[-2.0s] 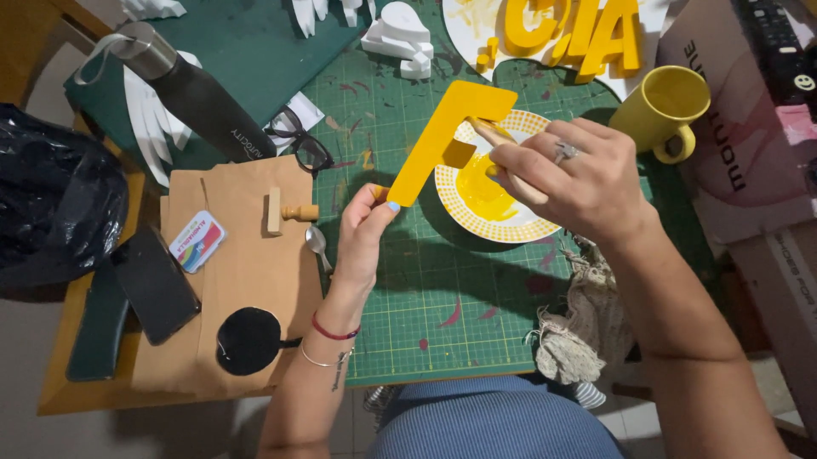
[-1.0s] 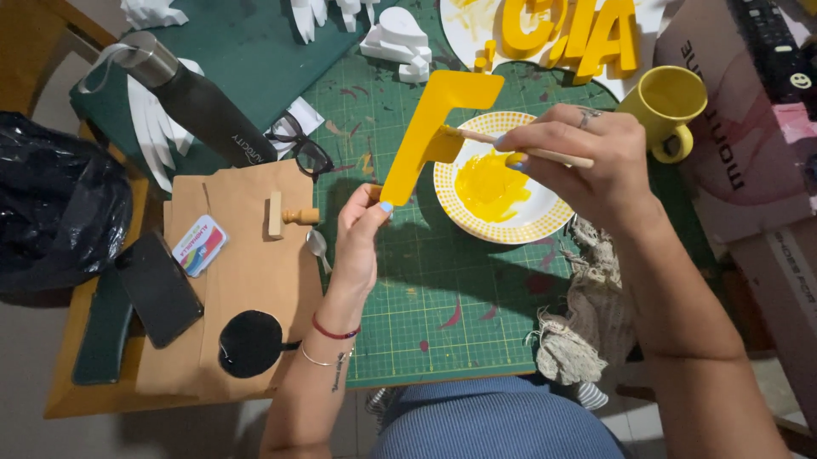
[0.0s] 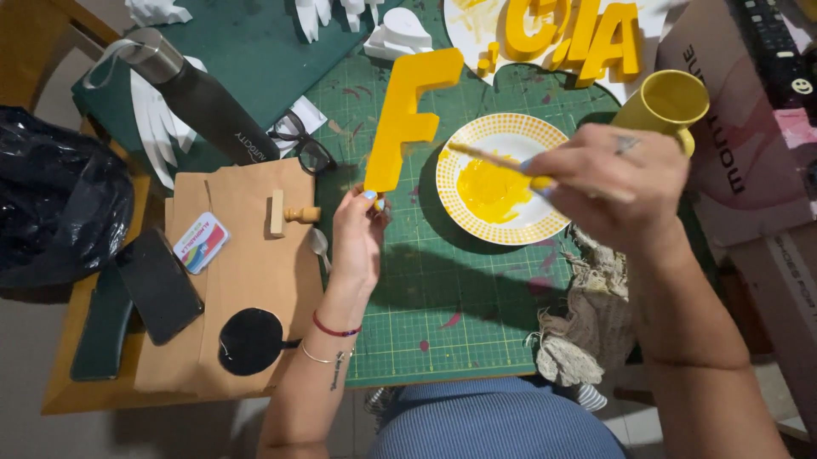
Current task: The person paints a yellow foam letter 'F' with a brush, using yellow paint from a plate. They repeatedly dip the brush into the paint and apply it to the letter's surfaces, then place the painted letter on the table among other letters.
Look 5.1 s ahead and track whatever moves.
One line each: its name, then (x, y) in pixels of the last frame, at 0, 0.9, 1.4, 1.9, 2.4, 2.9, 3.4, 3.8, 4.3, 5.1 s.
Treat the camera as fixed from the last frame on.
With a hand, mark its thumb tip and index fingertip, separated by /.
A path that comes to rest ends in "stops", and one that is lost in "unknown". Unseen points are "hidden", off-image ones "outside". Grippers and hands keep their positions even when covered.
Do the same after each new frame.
yellow foam letter F: (400, 117) (402, 117) (385, 110) (398, 114) (384, 109) (384, 106) (381, 108) (375, 115) (395, 144) (429, 165)
wooden-handled paintbrush: (530, 170) (474, 197) (474, 188) (462, 181) (463, 208) (514, 107) (507, 106) (540, 104) (548, 208) (557, 200)
left hand: (371, 194)/(372, 180) (374, 196)/(381, 185) (370, 193)/(368, 181) (383, 195)/(377, 187) (367, 190)/(367, 184) (366, 195)/(373, 198) (364, 200)/(377, 198) (358, 199)/(375, 199) (362, 208)/(376, 190) (375, 210)/(387, 204)
right hand: (546, 162)/(528, 168) (470, 215)/(467, 206) (474, 201)/(466, 196) (455, 205)/(457, 197) (470, 229)/(462, 217) (562, 93)/(546, 90) (548, 86)/(535, 86) (585, 87)/(574, 86) (569, 231)/(552, 208) (583, 216)/(559, 203)

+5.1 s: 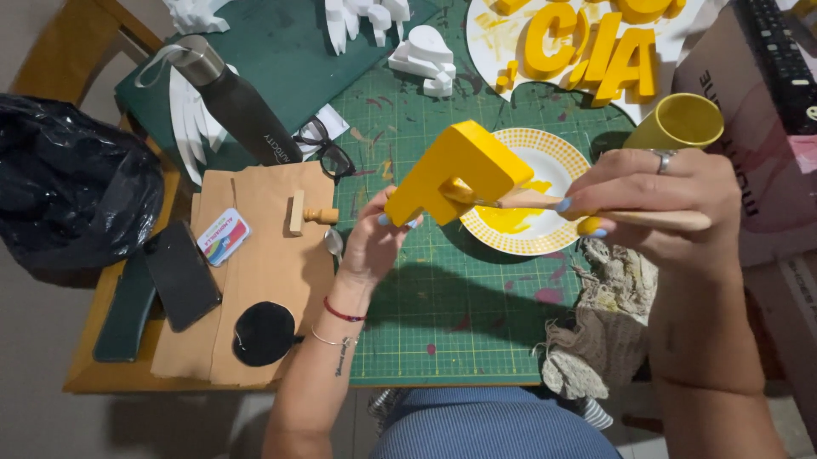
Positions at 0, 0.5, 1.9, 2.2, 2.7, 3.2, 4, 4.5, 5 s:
yellow foam letter F: (447, 172) (426, 149) (410, 154) (412, 158) (413, 158) (422, 165) (409, 141) (424, 146) (426, 144)
wooden-handled paintbrush: (568, 207) (602, 205) (586, 203) (583, 204) (579, 204) (552, 204) (567, 193) (532, 177) (533, 165)
left hand: (393, 213)/(404, 208) (383, 208)/(394, 195) (373, 208)/(388, 196) (374, 209)/(394, 195) (377, 209)/(391, 195) (380, 211)/(398, 210) (375, 203)/(385, 190) (387, 207)/(401, 190) (383, 208)/(396, 189)
right hand: (593, 222)/(570, 211) (641, 222)/(615, 199) (608, 231)/(590, 203) (606, 230)/(588, 208) (606, 235)/(585, 209) (576, 232)/(548, 204) (590, 211)/(570, 192) (550, 201)/(539, 176) (550, 189)/(536, 169)

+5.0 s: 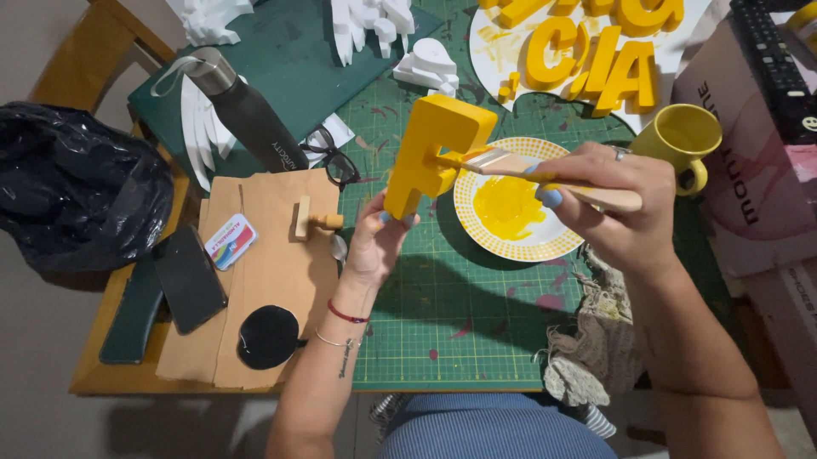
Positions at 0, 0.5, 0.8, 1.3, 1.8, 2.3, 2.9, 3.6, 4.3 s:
yellow foam letter F: (430, 150) (418, 125) (457, 65) (514, 33) (522, 39) (517, 49) (518, 57) (491, 50) (491, 50)
wooden-handled paintbrush: (534, 172) (654, 121) (744, 82) (769, 64) (767, 67) (754, 78) (404, 236) (533, 71) (512, 70)
left hand: (387, 213)/(400, 195) (388, 196)/(386, 185) (409, 136)/(408, 149) (472, 66)/(472, 80) (477, 69)/(477, 84) (482, 77)/(477, 95) (485, 82)/(472, 94) (469, 87)/(464, 82) (469, 85)/(463, 77)
right hand: (550, 194)/(536, 176) (678, 120)/(658, 110) outside/(778, 77) outside outside/(798, 67) (758, 93)/(746, 75) (443, 264)/(425, 238) (530, 73)/(526, 74) (506, 72)/(506, 69)

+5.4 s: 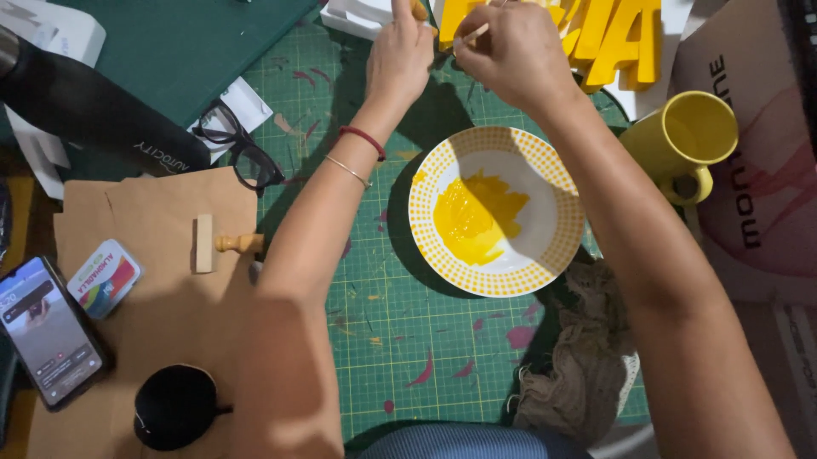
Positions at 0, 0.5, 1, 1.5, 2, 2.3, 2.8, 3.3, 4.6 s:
wooden-handled paintbrush: (470, 37) (472, 38) outside (485, 33) (534, 5) outside hidden hidden hidden
left hand: (427, 25)/(416, 5) (431, 16)/(420, 3) (434, 10)/outside (444, 11)/(433, 4) (467, 19)/(459, 10) (477, 34)/(474, 25) (462, 73)/(455, 59) (426, 110)/(418, 98) (452, 89)/(462, 59)
right hand: (457, 39)/(461, 36) (459, 37)/(461, 33) outside/(534, 12) (478, 37)/(479, 28) outside outside/(588, 1) (523, 29)/outside (511, 36)/outside (514, 33)/outside

